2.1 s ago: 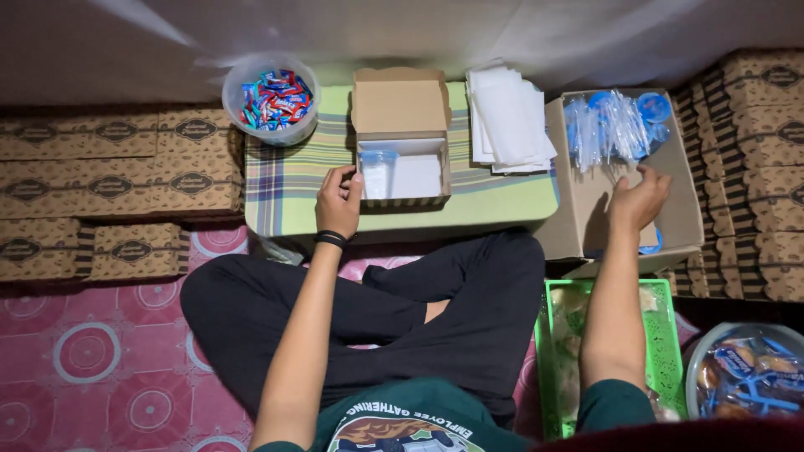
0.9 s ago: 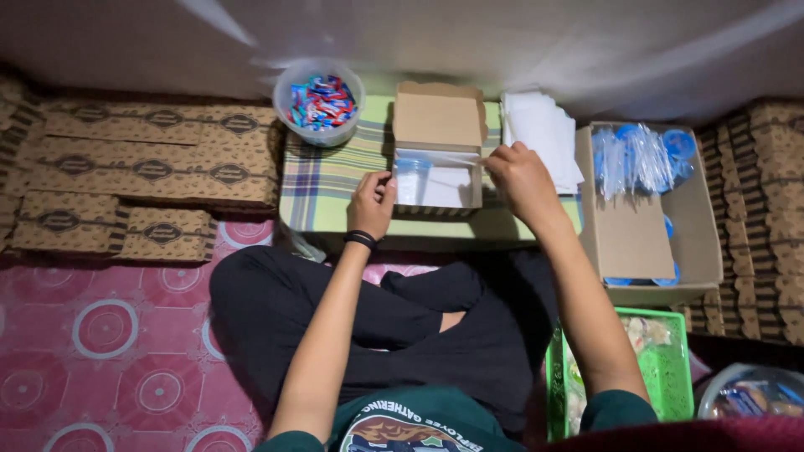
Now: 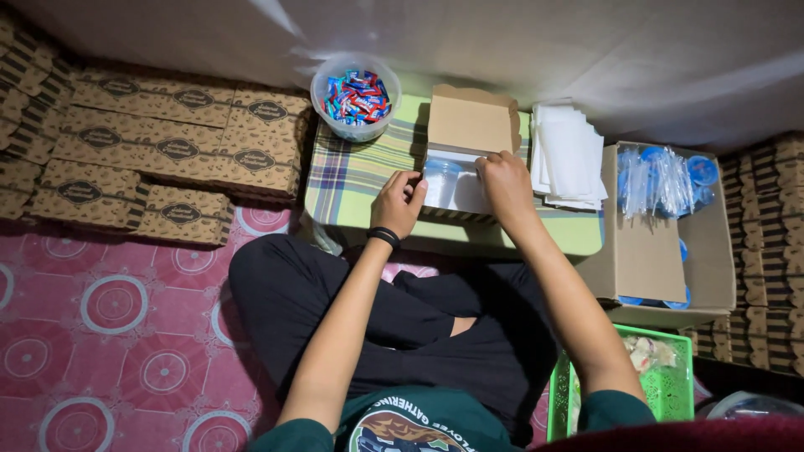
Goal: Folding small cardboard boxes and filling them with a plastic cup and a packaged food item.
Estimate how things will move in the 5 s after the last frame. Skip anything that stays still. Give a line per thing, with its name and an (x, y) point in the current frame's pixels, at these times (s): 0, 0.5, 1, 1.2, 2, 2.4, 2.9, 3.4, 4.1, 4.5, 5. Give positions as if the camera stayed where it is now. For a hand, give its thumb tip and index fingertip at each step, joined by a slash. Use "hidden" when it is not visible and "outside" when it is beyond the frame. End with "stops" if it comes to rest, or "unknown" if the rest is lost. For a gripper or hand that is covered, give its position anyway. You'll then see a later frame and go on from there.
clear wrapped straw: (455, 157) (476, 155) stops
left hand: (426, 183)/(419, 179) (427, 185)/(421, 180) (357, 92)/(361, 81) (358, 102)/(365, 94) (435, 147)/(436, 141) (441, 149)/(442, 141) (438, 153)/(438, 157) (451, 162)/(442, 156) (468, 156)/(447, 160) (482, 148)/(450, 156) (481, 163)/(452, 159)
right hand: (483, 167)/(480, 172) (483, 151)/(483, 148) (537, 193)/(539, 191) (532, 194)/(532, 193) (529, 197)/(529, 196) stops

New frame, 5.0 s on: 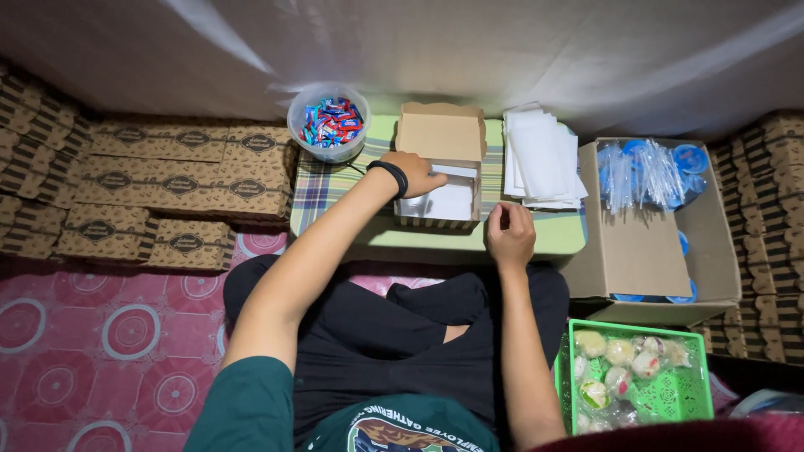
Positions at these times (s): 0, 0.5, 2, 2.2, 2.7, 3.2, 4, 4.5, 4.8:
wrapped pale yellow bun: (589, 343) (589, 343) (576, 346) (593, 343) (499, 256) (440, 200) (456, 209) (460, 204) (458, 192)
left hand: (446, 179)/(422, 179) (415, 178)/(422, 167) (377, 208)/(369, 213) (375, 207)/(368, 211) (453, 247)/(460, 227) (431, 205)/(431, 176) (441, 237)/(444, 187) (446, 228)/(448, 182) (441, 213)/(451, 174)
right hand: (498, 207)/(499, 208) (500, 209)/(501, 209) (563, 354)/(582, 348) (578, 354)/(594, 341) (498, 261)/(507, 254) (449, 214)/(452, 181) (490, 212)/(478, 182) (493, 204)/(484, 189) (483, 198)/(476, 181)

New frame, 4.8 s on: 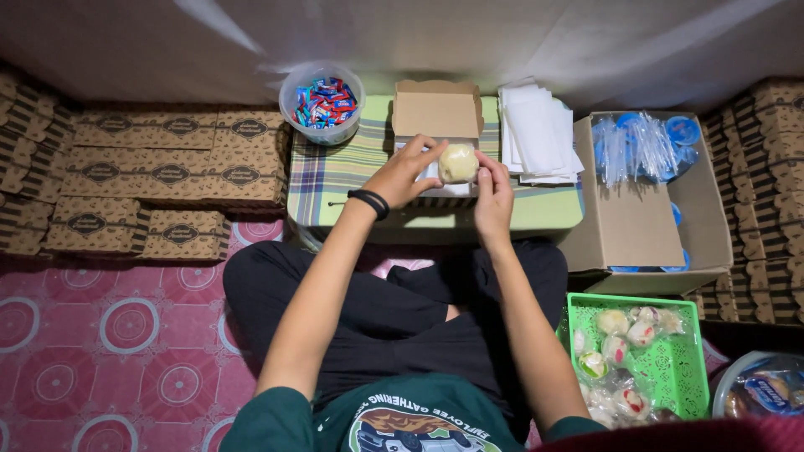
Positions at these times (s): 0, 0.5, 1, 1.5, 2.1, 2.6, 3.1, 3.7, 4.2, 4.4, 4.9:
wrapped pale yellow bun: (457, 163) (452, 172) (446, 190) (445, 182) stops
blue-labelled vanilla cake packet: hidden hidden hidden hidden hidden hidden hidden (784, 405) (762, 399) (761, 396) outside
left hand: (440, 185)/(450, 145) (433, 191)/(440, 163) (429, 200)/(429, 181) (428, 192)/(439, 170) (385, 168)/(385, 168) (385, 175)/(389, 167) (376, 174)/(387, 163) (379, 170)/(387, 160) (375, 169)/(383, 157) (381, 167)/(385, 158) (383, 158)/(386, 149)
right hand: (483, 169)/(475, 151) (474, 192)/(467, 150) (470, 196)/(467, 186) (478, 184)/(470, 166) (474, 197)/(474, 186) (476, 200)/(476, 185) (536, 231)/(532, 224) (773, 391)/(789, 390) (740, 394)/(749, 392) (724, 395)/(750, 390) outside

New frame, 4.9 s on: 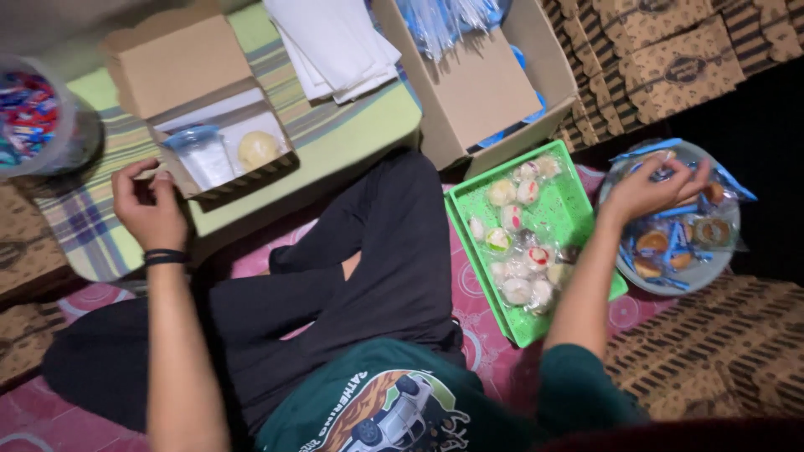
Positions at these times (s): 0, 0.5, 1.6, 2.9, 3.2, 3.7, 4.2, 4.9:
blue-labelled vanilla cake packet: (666, 173) (297, 127) (210, 128) (233, 135) stops
left hand: (161, 176)/(155, 165) (300, 172)/(245, 121) (181, 136)/(183, 139) (224, 152)/(208, 147) (223, 152)/(210, 144) (228, 154)/(204, 122) (202, 153)/(195, 134) (194, 130)/(208, 109)
right hand: (662, 157)/(661, 165) (320, 121)/(314, 124) (248, 110)/(252, 107) (269, 117)/(267, 102) (265, 139)/(234, 110) (269, 129)/(242, 115) (265, 130)/(263, 133) (249, 108)/(240, 115)

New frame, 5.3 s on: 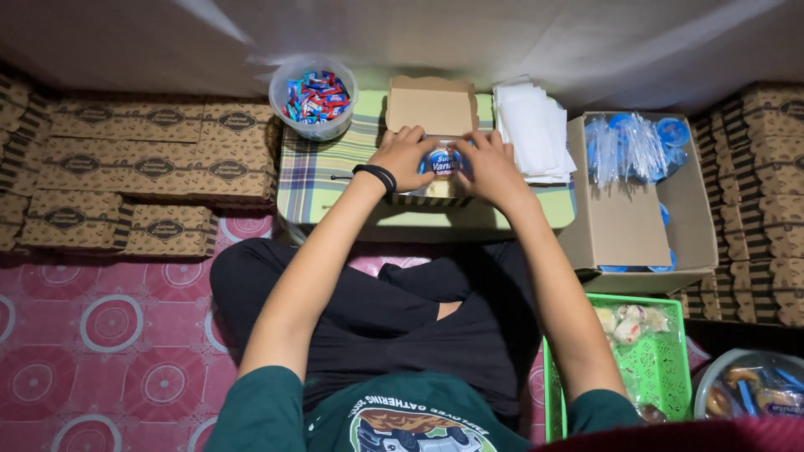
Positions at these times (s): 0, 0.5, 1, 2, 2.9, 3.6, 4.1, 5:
small patterned cardboard box: (430, 146) (430, 146) (430, 146) (430, 146) (435, 147) (437, 147) (435, 158) (437, 179)
left hand: (430, 175)/(435, 147) (428, 181)/(431, 145) (428, 183)/(430, 146) (421, 156)/(419, 137) (392, 136)/(390, 130) (394, 140)/(390, 126) (393, 151)/(390, 134) (403, 190)/(397, 157)
right hand: (462, 174)/(456, 149) (459, 182)/(455, 156) (460, 182)/(454, 151) (468, 161)/(468, 150) (477, 148)/(483, 126) (479, 145)/(480, 128) (488, 156)/(485, 142) (477, 194)/(482, 164)

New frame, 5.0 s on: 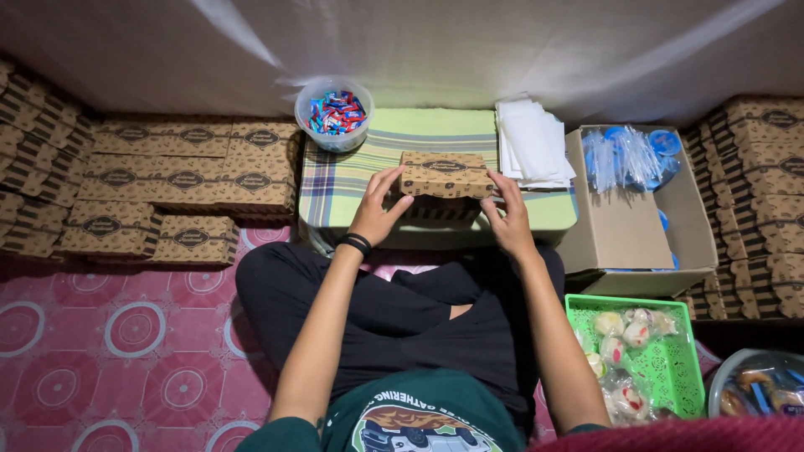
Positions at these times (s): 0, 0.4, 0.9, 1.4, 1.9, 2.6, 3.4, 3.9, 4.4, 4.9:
small patterned cardboard box: (445, 185) (442, 181) (442, 180) (440, 181) (436, 184) (372, 204) (148, 256) (168, 250) (173, 246) (147, 249)
left hand: (412, 195)/(406, 164) (408, 207)/(409, 180) (407, 209)/(410, 183) (414, 201)/(408, 192) (407, 200)/(397, 183) (382, 233)/(357, 220) (149, 281)/(140, 278) (159, 267)/(159, 271) (161, 261)/(161, 275) (210, 224)/(188, 217)
right hand: (484, 199)/(489, 170) (471, 213)/(479, 183) (469, 214)/(475, 188) (469, 211)/(476, 191) (475, 200)/(481, 186) (421, 234)/(435, 213) (523, 220)/(546, 203) (510, 204)/(526, 184) (501, 192)/(509, 176) (460, 197)/(459, 195)

